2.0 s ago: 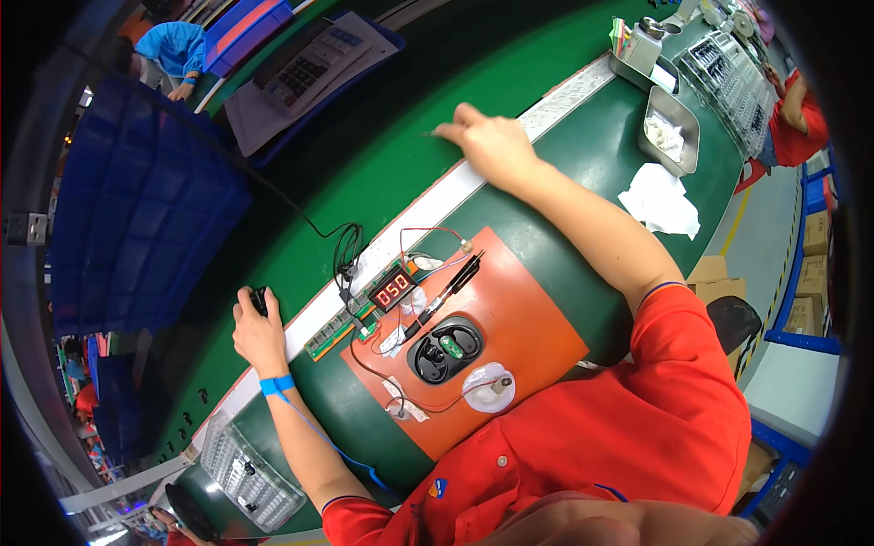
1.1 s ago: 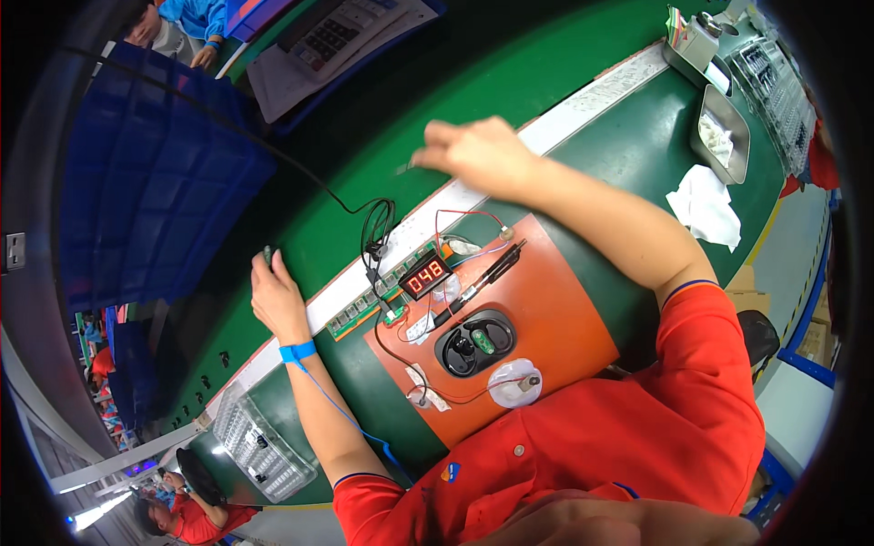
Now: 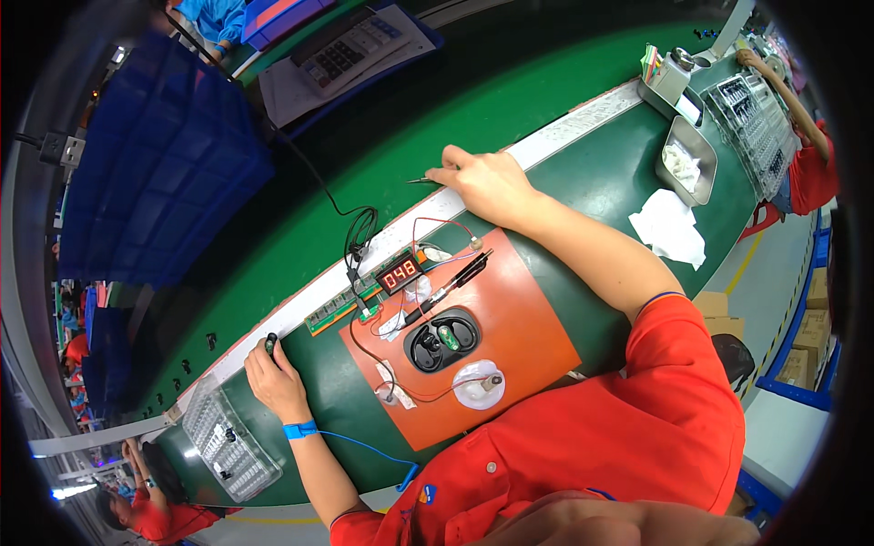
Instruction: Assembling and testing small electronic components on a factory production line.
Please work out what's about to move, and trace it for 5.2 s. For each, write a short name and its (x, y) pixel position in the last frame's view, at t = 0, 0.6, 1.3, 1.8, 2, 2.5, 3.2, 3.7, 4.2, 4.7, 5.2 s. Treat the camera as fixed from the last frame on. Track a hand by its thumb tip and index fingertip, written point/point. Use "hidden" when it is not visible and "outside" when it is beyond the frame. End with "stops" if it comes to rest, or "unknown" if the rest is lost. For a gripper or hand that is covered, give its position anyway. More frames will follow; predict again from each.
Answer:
thin metal hand tool: (429, 180) (445, 161) (445, 164) (440, 157) (438, 158) (555, 172) (692, 152) (689, 154) (700, 175) (723, 180) (613, 187)
black and green earbud: (272, 345) (262, 350) (270, 354) (300, 345) (309, 347) stops
left hand: (273, 343)/(263, 339) (266, 345)/(255, 336) (273, 348)/(265, 341) (292, 348)/(284, 333) (306, 347)/(302, 334) (310, 342)/(302, 331) (317, 351)/(309, 335) (645, 165)/(652, 162) (671, 159)/(672, 153) (672, 150)/(689, 125) (365, 325)/(353, 319)
right hand: (455, 180)/(434, 172) (471, 166)/(448, 154) (485, 172)/(460, 163) (475, 163)/(451, 152) (472, 164)/(447, 152) (578, 185)/(561, 166) (704, 165)/(695, 154) (708, 168)/(698, 158) (715, 187)/(708, 175) (735, 198)/(732, 187) (629, 191)/(622, 175)

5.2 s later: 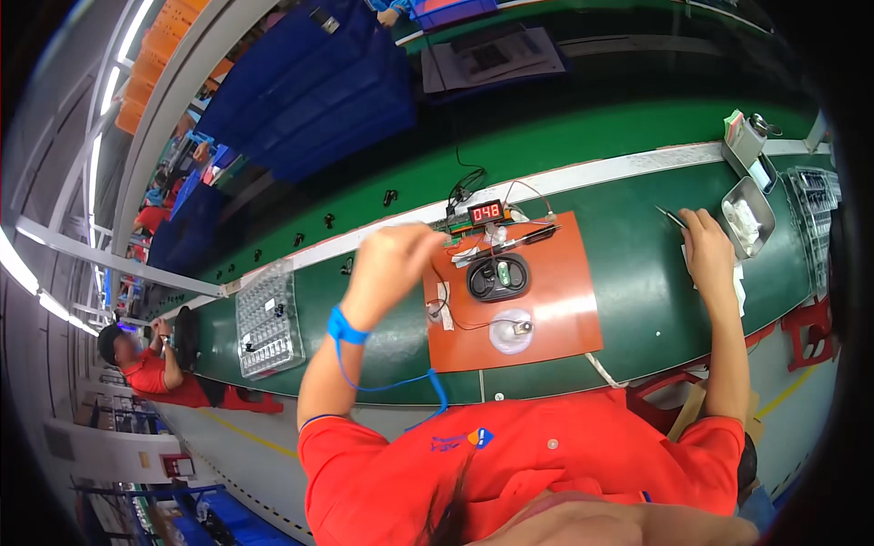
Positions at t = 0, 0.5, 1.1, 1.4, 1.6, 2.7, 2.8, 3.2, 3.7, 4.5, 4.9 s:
black and green earbud: (503, 273) (503, 273) (498, 274) (510, 282) (518, 321) (612, 139) stops
black and green earbud: (391, 198) (428, 215) (474, 236) (494, 246) (504, 264) (507, 274) (506, 276) (512, 279) (503, 325) (551, 158) (551, 158)
black and green earbud: (329, 220) (329, 220) (329, 220) (329, 220) (329, 220) (373, 200) (373, 204) (416, 226) (502, 272) (502, 272) (512, 280)
black and green earbud: (298, 239) (298, 239) (298, 239) (298, 239) (298, 239) (298, 239) (298, 239) (298, 239) (298, 239) (368, 205) (483, 247)
left hand: (443, 244)/(436, 237) (392, 200)/(397, 184) (490, 245)/(488, 242) (507, 250)/(499, 251) (522, 256)/(510, 256) (368, 202)/(371, 188) (368, 203)/(371, 191) (473, 223)/(470, 208) (481, 218)/(474, 209) (375, 206)/(373, 195) (506, 252)/(504, 240)
right hand: (689, 231)/(686, 213) (566, 216)/(554, 194) (512, 296)/(512, 257) (528, 305)/(525, 281) (547, 331)/(542, 317) (524, 269)/(520, 235) (518, 295)/(511, 259) (524, 293)/(521, 269) (549, 330)/(542, 323) (525, 263)/(520, 232) (531, 300)/(527, 277)

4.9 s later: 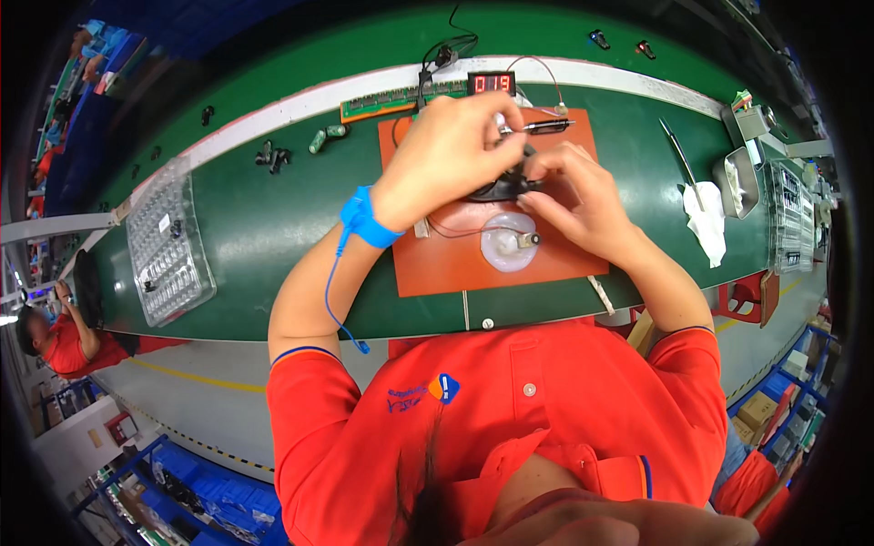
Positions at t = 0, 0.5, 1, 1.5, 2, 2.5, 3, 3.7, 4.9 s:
black and green earbud: (336, 131) (336, 131) (335, 128) (317, 114) (433, 144) (502, 172) (489, 137) (505, 171) (531, 238)
black and green earbud: (530, 177) (526, 240) (581, 28) (611, 37) stops
black and green earbud: (500, 127) (515, 164) (515, 164) (517, 164) (539, 233) (581, 79) (632, 49) stops
black and green earbud: (318, 141) (318, 141) (310, 123) (303, 107) (430, 96) (501, 135) (483, 93) (425, 88) (507, 154)
left hand: (514, 140)/(507, 124) (448, 96)/(435, 84) (340, 138)/(333, 114) (317, 125)/(311, 107) (458, 112)/(449, 95) (512, 155)/(504, 133) (495, 102)/(481, 85) (474, 88)/(456, 84) (530, 151)/(510, 144)
right hand: (531, 203)/(533, 175) (549, 240)/(548, 226) (575, 30)/(579, 19) (520, 176)/(520, 145) (547, 239)/(546, 225) (568, 87)/(574, 72) (509, 150)/(493, 119) (536, 168)/(512, 154) (547, 239)/(549, 229)

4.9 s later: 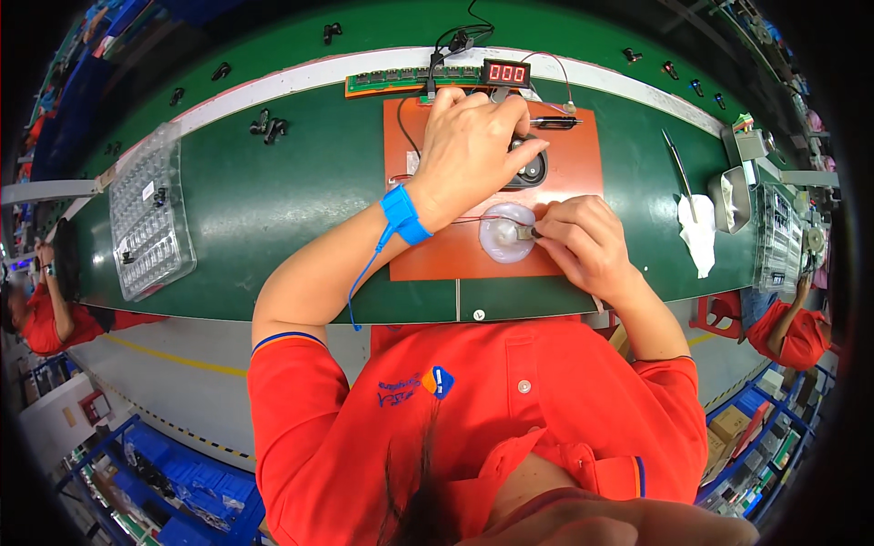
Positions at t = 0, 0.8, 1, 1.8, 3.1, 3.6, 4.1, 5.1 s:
black and green earbud: (538, 231) (630, 52) stops
black and green earbud: (518, 145) (530, 155) (535, 154) (541, 233) (620, 53) stops
black and green earbud: (332, 31) (348, 23) (347, 32) hidden (534, 161) (539, 230) (598, 55) (608, 49)
black and green earbud: (221, 71) (221, 71) (221, 71) (221, 71) (489, 96) (518, 155) (518, 155) (538, 228)
black and green earbud: (178, 96) (178, 96) (178, 96) (178, 96) (178, 96) (178, 96) (251, 96) (517, 162)
left hand: (535, 145)/(516, 137) (352, 29)/(349, 14) (349, 37)/(344, 24) (530, 144)/(516, 135) (503, 114)/(488, 105) (465, 86)/(448, 78) (253, 58)/(264, 42) (532, 133)/(517, 123)
right hand: (544, 235)/(548, 225) (513, 160)/(525, 135) (512, 165)/(522, 140) (546, 236)/(545, 224) (524, 177)/(531, 153) (547, 233)/(549, 221) (577, 62)/(584, 55) (544, 234)/(546, 217)

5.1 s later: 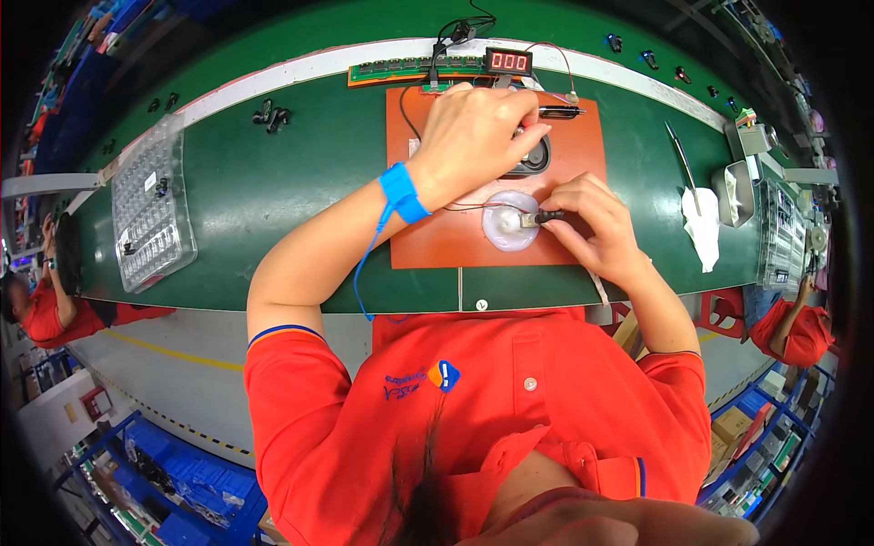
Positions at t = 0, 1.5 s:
black and green earbud: (544, 217) (622, 34)
black and green earbud: (523, 132) (548, 163)
black and green earbud: (279, 120) (421, 125)
left hand: (538, 124)/(522, 113) (434, 135)/(419, 110)
right hand: (549, 225)/(551, 207) (531, 178)/(535, 152)

